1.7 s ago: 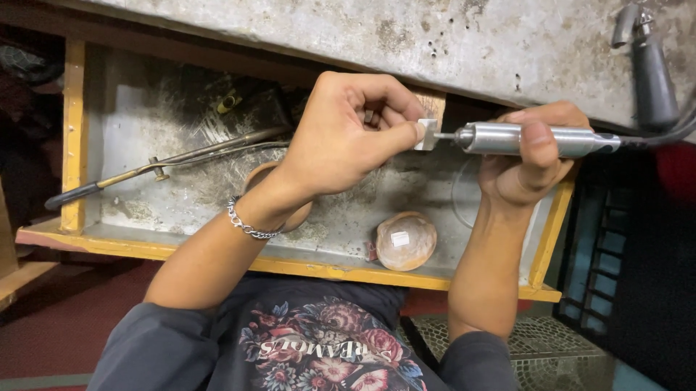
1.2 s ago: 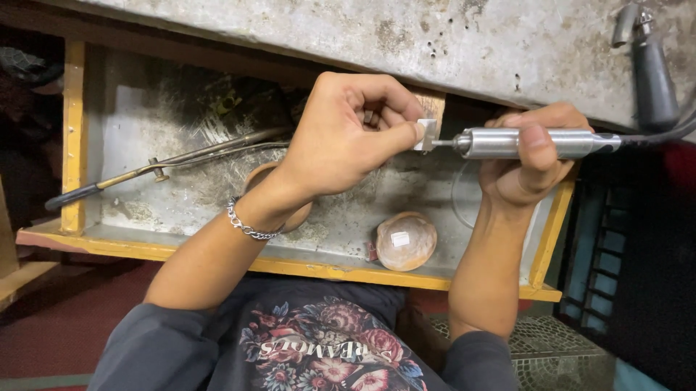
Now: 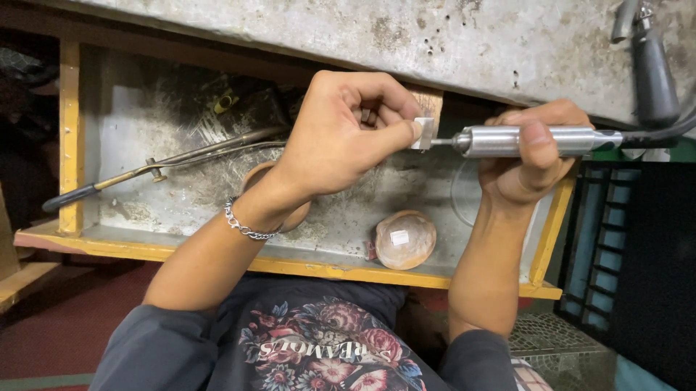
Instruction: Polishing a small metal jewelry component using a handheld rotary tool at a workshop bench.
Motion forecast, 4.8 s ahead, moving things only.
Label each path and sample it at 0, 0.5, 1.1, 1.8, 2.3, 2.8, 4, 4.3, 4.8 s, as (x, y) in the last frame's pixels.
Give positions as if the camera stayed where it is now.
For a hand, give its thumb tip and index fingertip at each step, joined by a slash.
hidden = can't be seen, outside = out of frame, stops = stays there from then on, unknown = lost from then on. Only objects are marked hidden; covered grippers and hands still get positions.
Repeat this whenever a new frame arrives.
silver rotary tool handpiece: (527, 141) (524, 143) (527, 141) (523, 137) (528, 137) (526, 133) (526, 132) (524, 131) (518, 130)
right hand: (527, 126)/(512, 125) (522, 128)/(511, 128) (526, 125)/(514, 126) (526, 124)/(511, 123) (523, 125)/(509, 117) (522, 122)/(512, 114) (524, 120)/(509, 114) (522, 120)/(505, 113) (515, 119)/(499, 111)

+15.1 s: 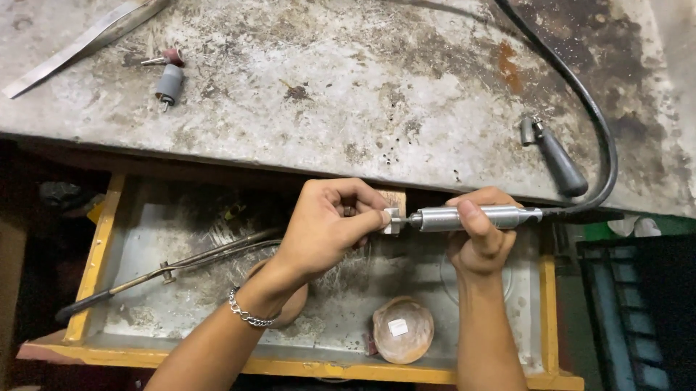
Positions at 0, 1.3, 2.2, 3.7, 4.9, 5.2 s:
silver rotary tool handpiece: (470, 218) (505, 229) (517, 266) (494, 225) (502, 219) (504, 216)
small square metal jewelry piece: (390, 220) (391, 216) (388, 204) (388, 204) (406, 211) (406, 211)
left hand: (383, 217)/(389, 210) (384, 216)/(389, 203) (387, 218)/(390, 197) (382, 203)/(387, 204) (404, 207)/(406, 213) (403, 208)/(407, 213)
right hand: (461, 208)/(457, 207) (530, 230)/(497, 212) (504, 277)/(486, 249) (478, 226)/(468, 206) (499, 212)/(489, 212) (496, 208)/(488, 209)

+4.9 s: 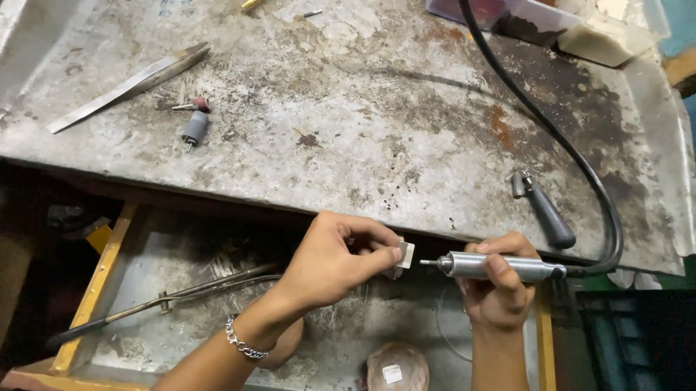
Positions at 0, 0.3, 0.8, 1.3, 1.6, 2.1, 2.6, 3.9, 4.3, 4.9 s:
right hand: (493, 260)/(483, 259) (490, 256)/(483, 256) (483, 252)/(474, 255) (480, 248)/(473, 253) (478, 247)/(471, 250) (478, 251)/(473, 252) (477, 252)/(472, 253) (474, 255)/(470, 254) (478, 246)/(470, 247) (473, 250)/(469, 250)

